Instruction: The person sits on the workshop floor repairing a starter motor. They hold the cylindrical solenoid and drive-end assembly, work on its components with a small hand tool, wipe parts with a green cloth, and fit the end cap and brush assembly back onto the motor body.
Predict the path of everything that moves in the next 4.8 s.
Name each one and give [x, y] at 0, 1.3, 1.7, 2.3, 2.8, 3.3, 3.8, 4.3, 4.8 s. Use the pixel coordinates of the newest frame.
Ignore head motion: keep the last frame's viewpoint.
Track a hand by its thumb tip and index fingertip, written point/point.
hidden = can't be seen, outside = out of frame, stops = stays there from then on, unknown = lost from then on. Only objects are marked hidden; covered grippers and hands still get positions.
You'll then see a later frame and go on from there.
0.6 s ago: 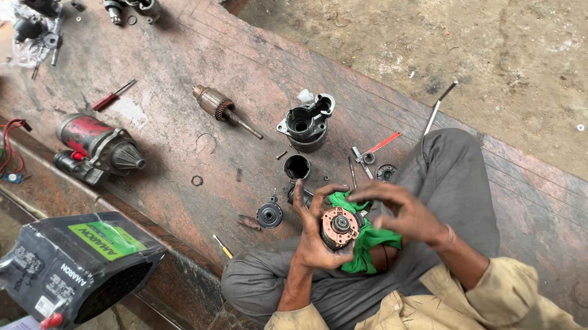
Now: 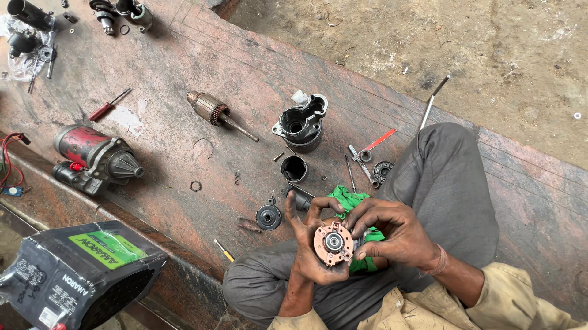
cylindrical motor assembly with copper brush plate: [334, 242] [333, 245] [340, 241] [347, 239] [345, 238] [341, 250] [345, 244] [351, 248] [350, 242]
left hand: [350, 257]/[287, 189] [348, 260]/[338, 230] [357, 254]/[345, 224] [360, 252]/[349, 226] [369, 249]/[326, 204] [362, 270]/[311, 212] [368, 258]/[348, 216] [370, 247]/[350, 226] [368, 241]/[350, 219]
right hand: [358, 259]/[357, 236] [363, 255]/[352, 232] [368, 246]/[365, 225] [374, 241]/[369, 227] [365, 276]/[348, 208] [350, 281]/[339, 230] [357, 270]/[343, 224] [360, 273]/[343, 230] [356, 268]/[344, 214]

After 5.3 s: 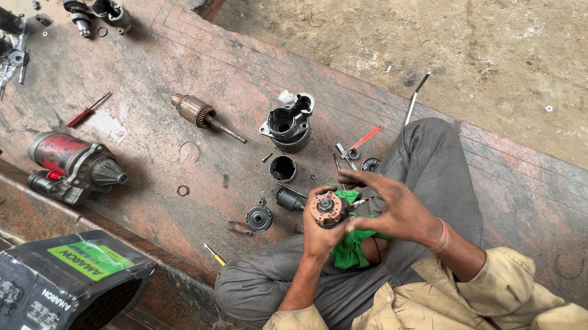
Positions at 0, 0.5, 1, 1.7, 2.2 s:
cylindrical motor assembly with copper brush plate: [327, 210] [310, 200] [307, 196] [319, 176] [325, 163]
left hand: [354, 216]/[334, 186] [334, 209]/[317, 182] [327, 202]/[309, 183] [337, 178]/[321, 173] [337, 165]/[311, 146]
right hand: [350, 228]/[346, 172] [391, 143]/[397, 124] [367, 170]/[366, 158] [364, 165]/[362, 159] [361, 172]/[362, 157]

